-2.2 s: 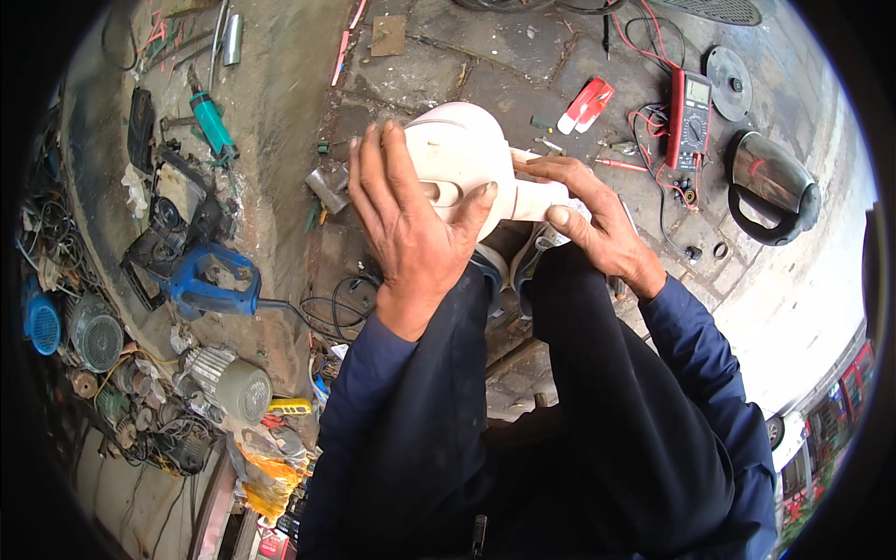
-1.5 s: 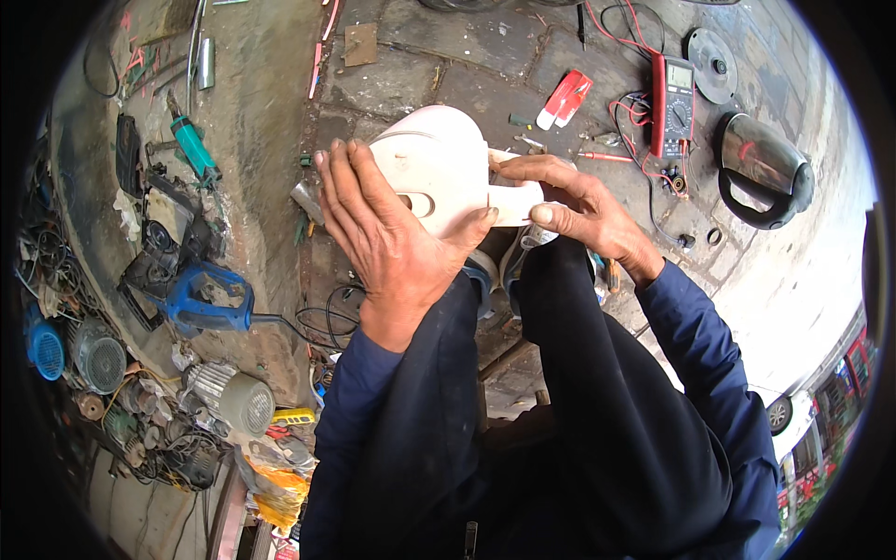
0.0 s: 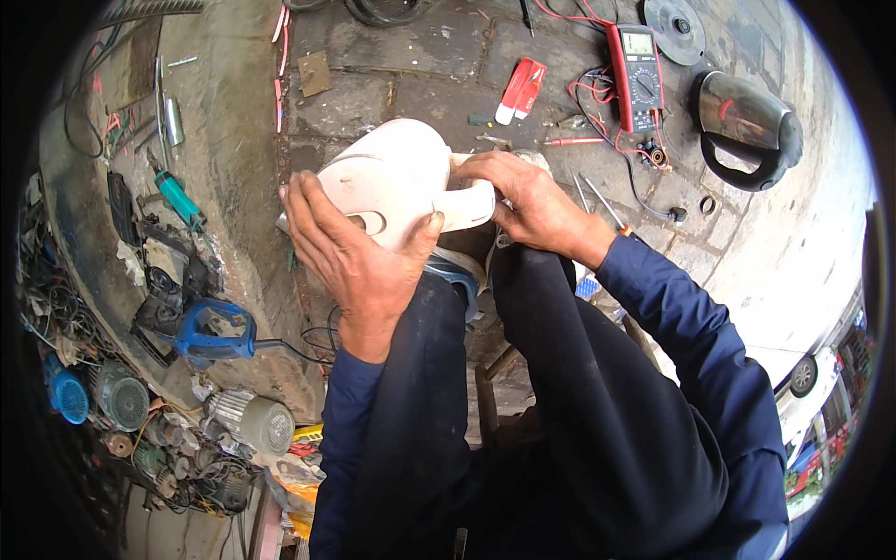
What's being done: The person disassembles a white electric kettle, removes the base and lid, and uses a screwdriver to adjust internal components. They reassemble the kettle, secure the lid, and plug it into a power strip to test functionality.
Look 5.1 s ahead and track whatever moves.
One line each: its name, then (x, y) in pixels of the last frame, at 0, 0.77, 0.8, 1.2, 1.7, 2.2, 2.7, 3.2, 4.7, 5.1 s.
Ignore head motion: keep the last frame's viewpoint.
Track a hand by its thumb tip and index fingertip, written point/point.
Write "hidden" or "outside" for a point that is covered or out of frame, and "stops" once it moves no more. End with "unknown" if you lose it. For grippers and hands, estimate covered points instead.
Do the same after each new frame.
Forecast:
pale pink electric kettle: (392, 179) (393, 179) (393, 180) (364, 185) (331, 183) (352, 186) (353, 184) (355, 187) (346, 188) (344, 190)
left hand: (442, 217)/(305, 173) (434, 210)/(320, 164) (432, 210)/(320, 164) (443, 240)/(361, 172) (366, 217)/(335, 184) (320, 215)/(287, 188) (354, 174)/(320, 155) (354, 168)/(316, 155) (337, 157)/(310, 132) (333, 153)/(309, 130)
right hand: (482, 198)/(461, 175) (489, 196)/(465, 177) (489, 195)/(464, 177) (462, 207)/(442, 186) (428, 173)/(405, 145) (422, 163)/(394, 129) (391, 160)/(372, 129) (370, 156)/(369, 121) (393, 200)/(348, 156) (389, 211)/(339, 169)

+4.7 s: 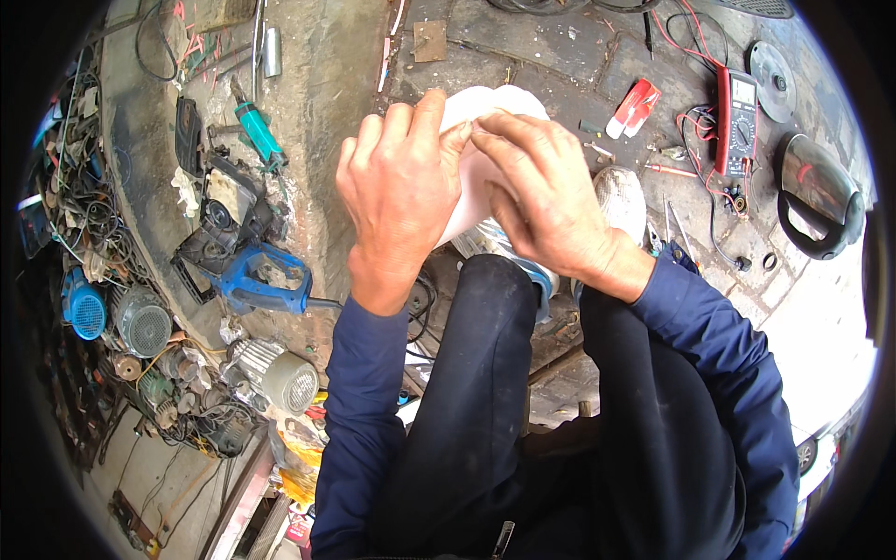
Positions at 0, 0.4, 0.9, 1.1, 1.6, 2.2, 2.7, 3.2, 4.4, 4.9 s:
pale pink electric kettle: (465, 161) (461, 163) (461, 163) (460, 165) (457, 170) (459, 179) (456, 182) (473, 181) (445, 188) (415, 207)
left hand: (460, 128)/(436, 95) (457, 123)/(435, 93) (456, 126)/(437, 93) (446, 137)/(435, 94) (434, 145)/(428, 108) (471, 174)/(441, 163) (495, 202)/(475, 199) (488, 195)/(473, 191) (403, 228)/(408, 237) (383, 248)/(389, 255)
right hand: (509, 186)/(480, 129) (501, 196)/(465, 140) (522, 190)/(495, 151) (514, 198)/(488, 164) (524, 150)/(517, 112) (496, 176)/(492, 142) (522, 200)/(511, 168) (600, 184)/(598, 162) (711, 226)/(717, 222) (690, 211)/(696, 207)

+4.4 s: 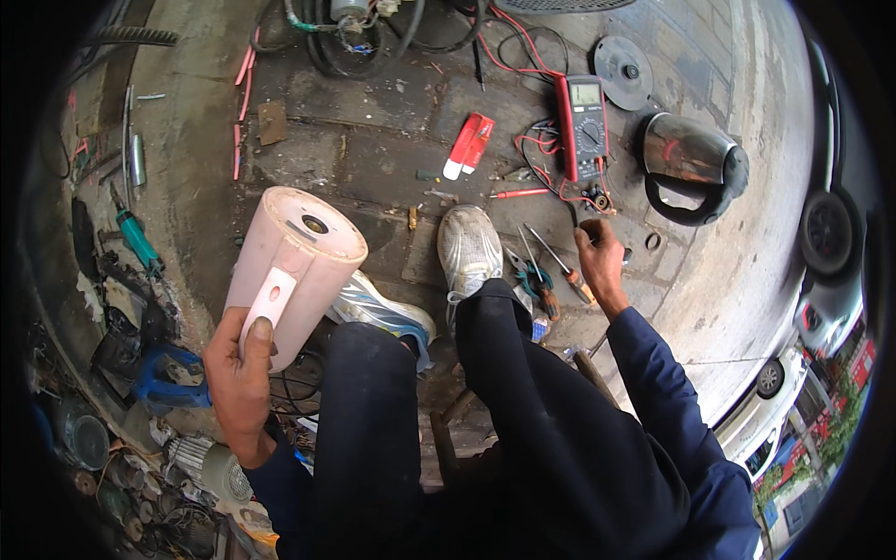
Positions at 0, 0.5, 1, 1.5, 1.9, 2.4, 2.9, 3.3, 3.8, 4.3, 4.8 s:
pale pink electric kettle: (291, 273) (272, 295) (252, 313) (259, 308) (279, 278) (307, 251) (311, 250) (308, 252) (310, 252) (312, 247) (323, 249)
small metal screw: hidden hidden hidden hidden hidden (437, 202) (383, 230) (384, 221) (386, 227) (380, 231) hidden
left hand: (261, 319)/(271, 325) (252, 338)/(262, 342) (228, 358)/(242, 359) (237, 355)/(248, 350) (284, 311)/(285, 309) (347, 260)/(334, 268) (366, 256)/(349, 262) (371, 255)/(355, 259) (370, 255)/(354, 259) (367, 255)/(349, 258) (357, 253)/(340, 257)
right hand: (579, 230)/(585, 224) (553, 223)/(559, 217) (526, 277)/(540, 244) (452, 219)/(454, 205) (432, 203)/(433, 196) (444, 203)/(443, 198) (385, 229)/(388, 224) (388, 223)/(390, 221) (388, 224)/(391, 224) (379, 227)/(388, 225) (446, 202)/(449, 206)

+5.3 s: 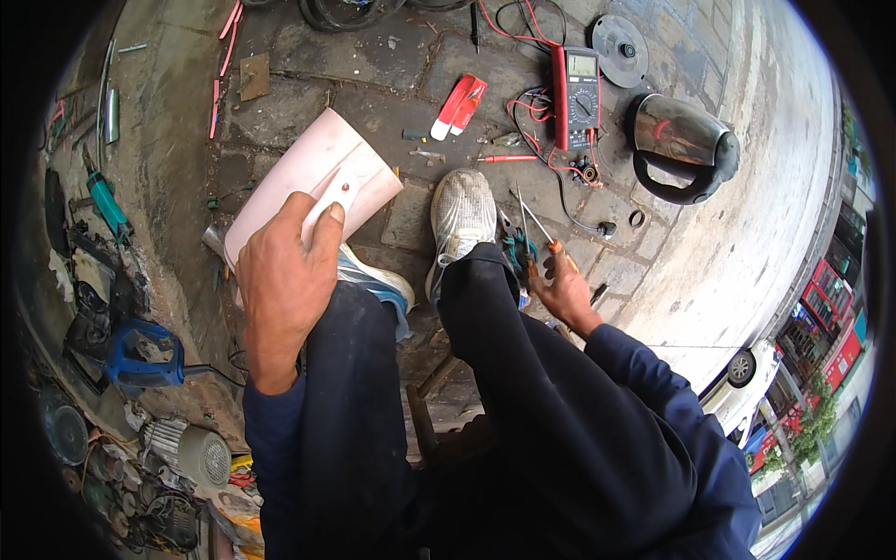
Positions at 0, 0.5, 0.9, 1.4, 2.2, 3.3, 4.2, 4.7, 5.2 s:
pale pink electric kettle: (312, 199) (302, 203) (294, 204) (294, 201) (293, 201) (290, 199) (279, 185) (284, 203) (287, 208)
orange and black screwdriver: (553, 245) (554, 240) (636, 234) (481, 229) (451, 219) (327, 286) (300, 230) (275, 260) (291, 248)
left hand: (330, 209)/(313, 211) (338, 206)/(320, 213) (345, 209)/(325, 216) (345, 205)/(325, 211) (345, 205)/(326, 209) (333, 194)/(318, 198) (338, 207)/(309, 192) (338, 189)/(325, 198) (342, 183)/(331, 195)
right hand: (533, 276)/(550, 264) (562, 265)/(572, 249) (652, 263)/(670, 235) (553, 315)/(637, 217) (515, 274)/(580, 212) (403, 296)/(292, 327) (336, 264)/(279, 228) (350, 282)/(247, 247) (362, 268)/(264, 223)

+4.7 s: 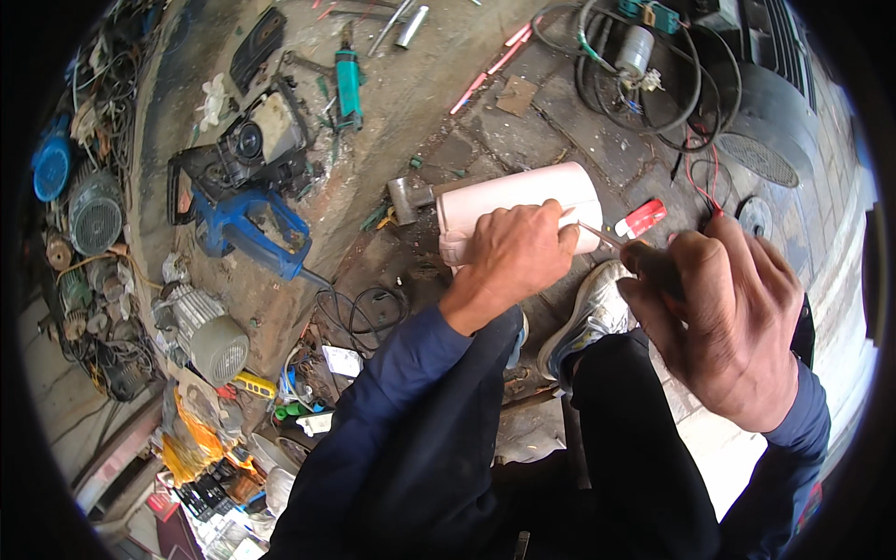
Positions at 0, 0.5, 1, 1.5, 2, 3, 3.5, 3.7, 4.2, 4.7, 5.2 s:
orange and black screwdriver: (638, 258) (637, 257) (637, 258) (644, 251) (645, 256) (640, 271) (644, 272) (636, 273) (645, 270) (636, 273) (635, 275)
right hand: (650, 293)/(672, 249) (654, 290)/(669, 243) (647, 301)/(664, 244) (659, 272)/(681, 234) (646, 303)/(678, 249) (652, 323)/(668, 256) (655, 312)/(666, 268) (641, 322)/(651, 276) (651, 319)/(676, 244) (648, 339)/(651, 262) (647, 321)/(659, 269)

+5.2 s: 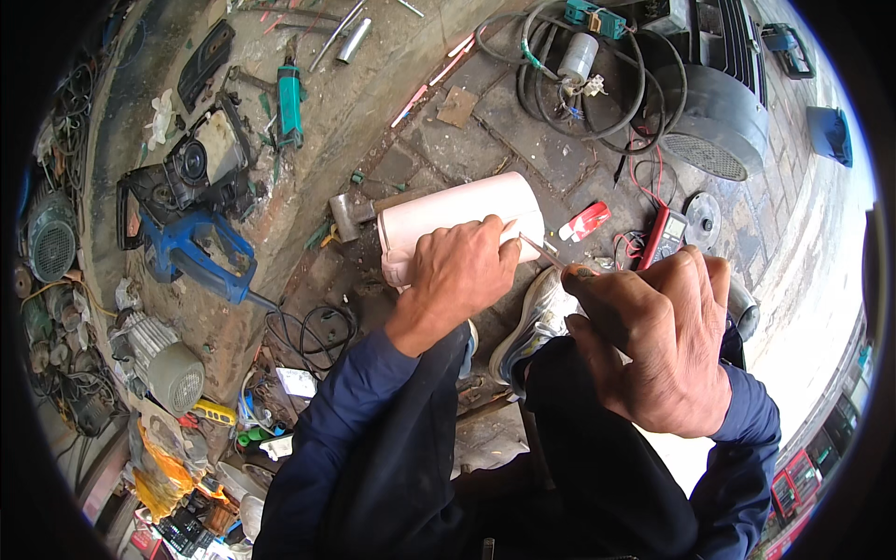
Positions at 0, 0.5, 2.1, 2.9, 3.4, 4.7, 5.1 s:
pale pink electric kettle: (459, 224) (459, 223) (467, 229) (474, 220) (497, 172) (541, 189) (542, 201)
orange and black screwdriver: (577, 281) (638, 275) hidden hidden hidden hidden hidden
round pink kettle power base: hidden hidden hidden hidden (352, 440) (403, 405) (413, 392)
left hand: (511, 243)/(488, 242) (510, 248)/(487, 246) (482, 282)/(464, 266) (462, 283)/(474, 251) (336, 402)/(336, 395) (389, 418)/(381, 418) (392, 404)/(391, 403)
right hand: (593, 325)/(600, 274) (655, 313)/(694, 276) (509, 402)/(506, 369) (485, 284)/(495, 256) (546, 233)/(552, 230) (581, 247)/(584, 242) (579, 259)/(580, 251)

